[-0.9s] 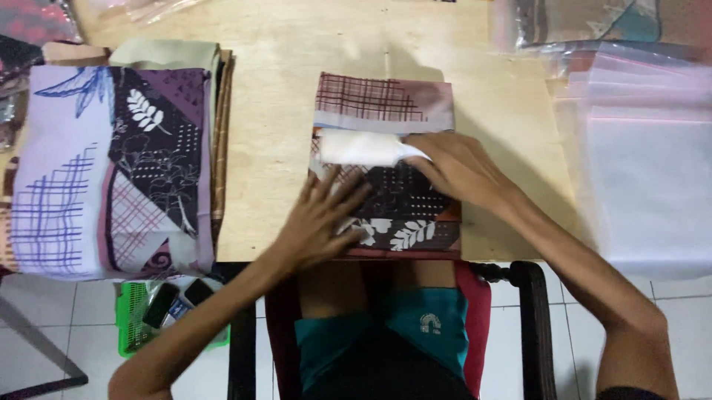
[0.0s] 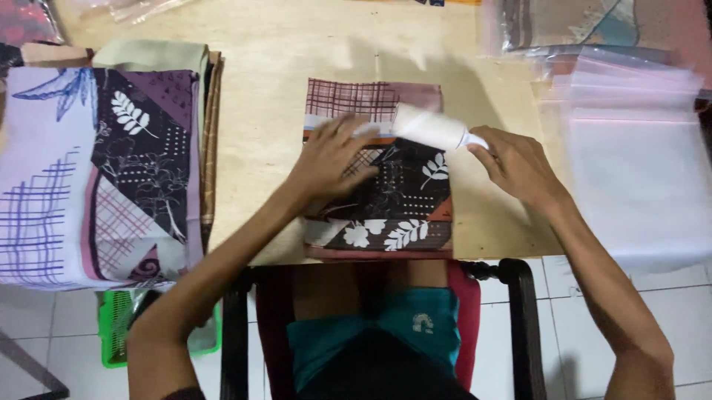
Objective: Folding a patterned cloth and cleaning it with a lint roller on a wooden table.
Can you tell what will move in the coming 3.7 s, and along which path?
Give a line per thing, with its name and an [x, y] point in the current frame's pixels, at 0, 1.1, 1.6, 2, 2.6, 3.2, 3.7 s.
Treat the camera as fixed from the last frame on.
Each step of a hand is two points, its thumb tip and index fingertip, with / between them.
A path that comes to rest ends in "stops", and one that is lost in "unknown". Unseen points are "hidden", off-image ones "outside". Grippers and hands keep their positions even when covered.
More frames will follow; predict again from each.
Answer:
white lint roller: [445, 132] [365, 252] [453, 242] [369, 208] [359, 267] [345, 11] outside
left hand: [380, 172]/[379, 130] [341, 150]/[357, 134] [365, 206]/[377, 177] [339, 98]/[347, 84] [372, 140]/[372, 123] [344, 71]/[333, 65] [339, 64]/[332, 57]
right hand: [471, 144]/[467, 136] [385, 299]/[389, 284] [458, 279]/[440, 273] [407, 239]/[406, 212] [400, 269]/[393, 255] [371, 35]/[366, 19] [437, 31]/outside

